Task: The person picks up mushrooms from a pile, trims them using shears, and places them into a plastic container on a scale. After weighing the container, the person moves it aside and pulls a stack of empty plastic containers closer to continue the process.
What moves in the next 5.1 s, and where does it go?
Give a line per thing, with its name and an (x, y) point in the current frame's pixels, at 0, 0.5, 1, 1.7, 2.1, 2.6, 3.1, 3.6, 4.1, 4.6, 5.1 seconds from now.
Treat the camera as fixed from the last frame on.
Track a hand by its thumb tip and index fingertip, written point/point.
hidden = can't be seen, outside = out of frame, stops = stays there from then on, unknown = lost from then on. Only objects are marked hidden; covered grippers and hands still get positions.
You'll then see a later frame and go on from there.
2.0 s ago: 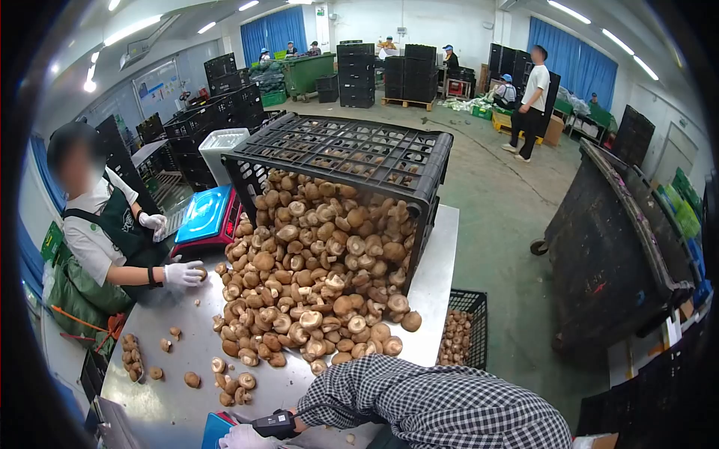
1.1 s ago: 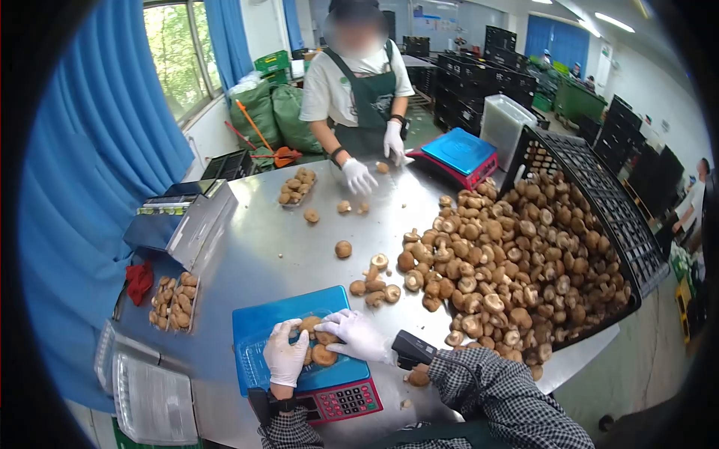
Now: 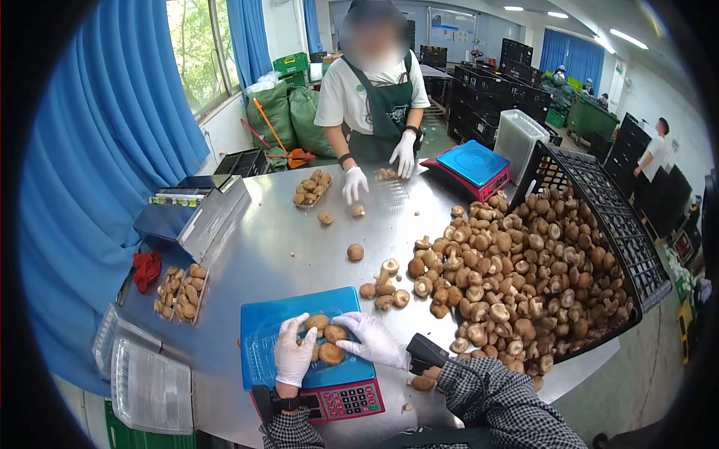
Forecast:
brown mushroom with pale stem: (422, 383) (422, 383) (422, 383) (430, 372) (417, 385) (447, 399) hidden hidden hidden (468, 398) (451, 400)
small dark brown mushroom: hidden (439, 387) (445, 384) (450, 384) (448, 381) (461, 378) (487, 387) (500, 393) hidden hidden hidden
dark brown mushroom: hidden hidden hidden hidden hidden hidden hidden hidden hidden (507, 388) (490, 382)
left hand: (314, 332)/(307, 317) (299, 362)/(287, 342) (380, 385)/(377, 366) (427, 377)/(425, 362) (412, 380)/(423, 375) (451, 390)/(454, 378) (481, 392)/(478, 381) (483, 394)/(477, 387) (487, 399)/(486, 392) (471, 393)/(481, 383) (450, 392)/(458, 387)
right hand: (339, 343)/(337, 320) (436, 347)/(430, 339) (446, 387)/(445, 375) (474, 392)/(471, 382) (455, 388)/(451, 373) (475, 382)/(468, 374) (496, 398)/(495, 377) (498, 406)/(501, 383) (495, 412)/(503, 386) (504, 402)/(510, 374) (485, 400)/(494, 365)

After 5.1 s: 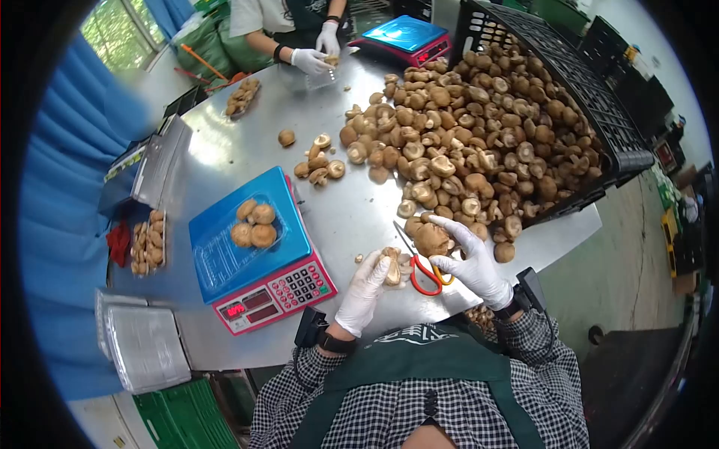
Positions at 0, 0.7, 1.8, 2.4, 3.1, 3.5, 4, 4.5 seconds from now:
red and yellow shears: (420, 267) (420, 267) (419, 259) (420, 258) (425, 259) (427, 237) (420, 240) (444, 276)
brown mushroom with pale stem: (390, 266) (380, 267) (377, 252) (385, 256) (381, 257) (364, 250) (369, 258) (372, 248)
dark brown mushroom: (431, 239) (452, 272) hidden hidden hidden hidden hidden hidden
left hand: (384, 255)/(399, 250) (399, 277)/(378, 244) (389, 263)/(377, 238) (395, 265)/(387, 244) (388, 267)/(381, 247) (347, 247)/(368, 238) (351, 251)/(372, 247) (357, 249)/(372, 234)
right hand: (430, 263)/(432, 217) (464, 283)/(458, 262) (423, 291)/(439, 276) (434, 267)/(438, 265) (428, 269)/(442, 263) (429, 254)/(416, 246) (431, 247)/(412, 241) (430, 297)/(433, 275)

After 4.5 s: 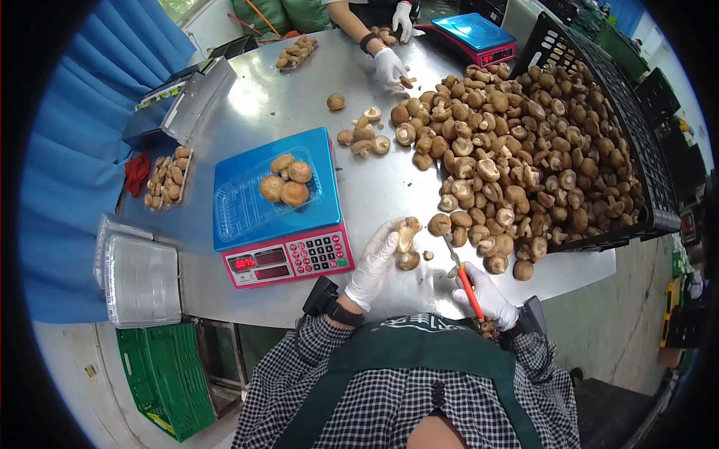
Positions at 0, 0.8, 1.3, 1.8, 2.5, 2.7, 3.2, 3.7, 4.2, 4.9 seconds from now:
red and yellow shears: (463, 278) (450, 278) (458, 282) (447, 296) stops
brown mushroom with pale stem: (406, 233) (412, 232) (403, 238) (399, 254) (414, 256) (420, 261) (420, 252) (433, 239) (430, 232) (436, 244)
small dark brown mushroom: (408, 260) (408, 260) (408, 260) (417, 259) (440, 255) (447, 260) (500, 314) hidden hidden hidden
round brown mushroom: hidden hidden hidden hidden hidden hidden (461, 234) (463, 221) (468, 222) (475, 226)
left hand: (392, 230)/(408, 219) (415, 240)/(413, 218) (397, 233)/(406, 221) (416, 262)/(409, 239) (431, 265)/(435, 242) (439, 269)/(440, 252) (437, 258)/(434, 251) (436, 249)/(434, 226) (446, 234)/(444, 225) (438, 227)/(448, 241)
right hand: (447, 296)/(453, 275) (438, 294)/(454, 283) (448, 295)/(457, 281) (455, 302)/(462, 286) (429, 278)/(440, 235) (436, 281)/(448, 244) (496, 322)/(501, 300) (464, 233)/(471, 214) (480, 216)/(468, 215) (518, 238)/(513, 213)

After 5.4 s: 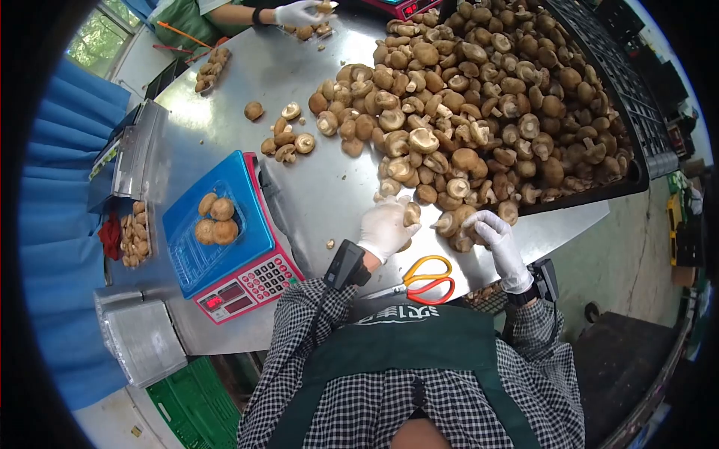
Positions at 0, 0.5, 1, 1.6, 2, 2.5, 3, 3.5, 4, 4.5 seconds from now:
brown mushroom with pale stem: (373, 234) (371, 223) (381, 222) (394, 238) (404, 251) (269, 273) (190, 234) (186, 239) stops
round brown mushroom: (409, 213) (397, 208) (421, 213) (447, 218) (436, 227) (276, 253) (189, 223) stops
large brown mushroom: hidden (448, 231) (475, 218) (504, 238) (463, 235) (357, 236) (292, 250) (219, 251) (206, 245) (210, 244)
brown mushroom: (206, 231) (206, 231) (206, 231) (206, 231) (206, 231) (206, 231) (206, 231) (206, 231) (199, 252) (190, 265)
left hand: (412, 222)/(406, 203) (378, 201)/(388, 205) (399, 219)/(404, 216) (441, 223)/(438, 212) (417, 225)/(422, 208) (291, 270)/(270, 238) (194, 227)/(180, 215) (182, 236)/(177, 224) (182, 245)/(175, 231) (191, 264)/(179, 254)
right hand: (475, 225)/(466, 226) (429, 239)/(432, 205) (473, 236)/(476, 204) (510, 252)/(497, 230) (472, 257)/(453, 214) (359, 267)/(338, 221) (287, 274)/(284, 237) (223, 271)/(202, 236) (209, 265)/(181, 236) (219, 254)/(194, 238)

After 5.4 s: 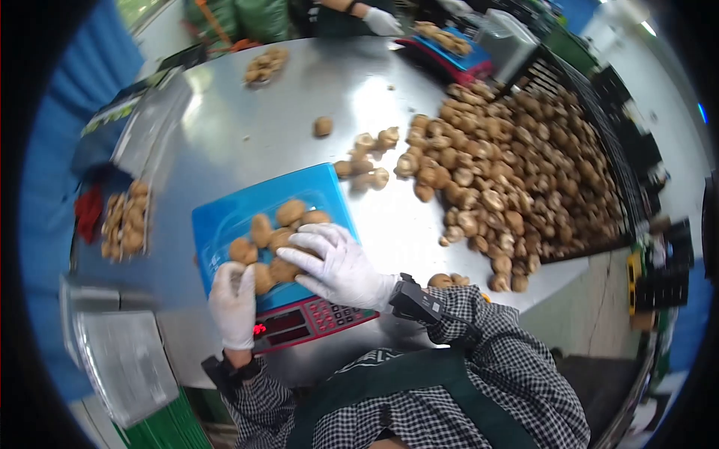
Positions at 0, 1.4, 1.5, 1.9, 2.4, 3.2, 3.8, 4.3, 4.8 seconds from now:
brown mushroom with white stem: hidden (461, 227) (457, 230) (381, 260) (217, 255) stops
round brown mushroom: hidden hidden hidden hidden hidden hidden hidden (460, 224) (447, 229)
light brown mushroom: hidden hidden hidden hidden hidden hidden (504, 200) (537, 245) (502, 241)
left hand: (248, 269)/(243, 274) (470, 232)/(460, 218) (464, 231)/(453, 224) (375, 265)/(373, 248) (224, 274)/(198, 249) (230, 253)/(215, 239) (420, 271)/(422, 247) (475, 227)/(473, 207) (447, 215)/(453, 213)
right hand: (305, 276)/(290, 249) (485, 224)/(462, 221) (481, 227)/(459, 220) (431, 266)/(414, 249) (380, 283)/(370, 272) (385, 285)/(376, 272) (510, 199)/(497, 191) (538, 235)/(525, 235) (493, 238)/(479, 233)

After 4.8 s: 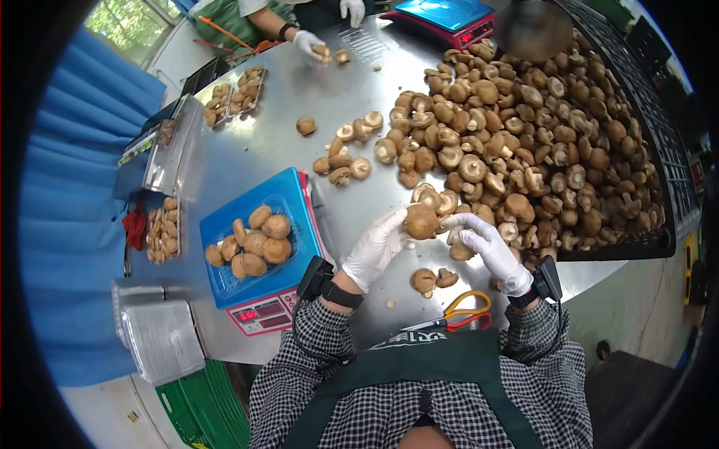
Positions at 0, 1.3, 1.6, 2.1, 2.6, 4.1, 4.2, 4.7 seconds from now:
round brown mushroom: (421, 221) (227, 275) stops
light brown mushroom: (461, 242) (395, 248) stops
brown mushroom: (239, 266) (239, 266) (239, 266) (239, 266) (239, 265) (386, 291) hidden hidden
left hand: (399, 210)/(416, 205) (216, 269)/(211, 267) (204, 273)/(200, 270) (198, 272)/(190, 259) (238, 267)/(210, 245) (391, 299)/(392, 280) (410, 284)/(410, 264) (483, 234)/(482, 199)
right hand: (460, 235)/(447, 228) (380, 259)/(381, 242) (378, 251)/(377, 233) (363, 248)/(356, 230) (274, 273)/(247, 256) (482, 349)/(490, 333) (502, 351)/(512, 335) (502, 312)/(509, 297)

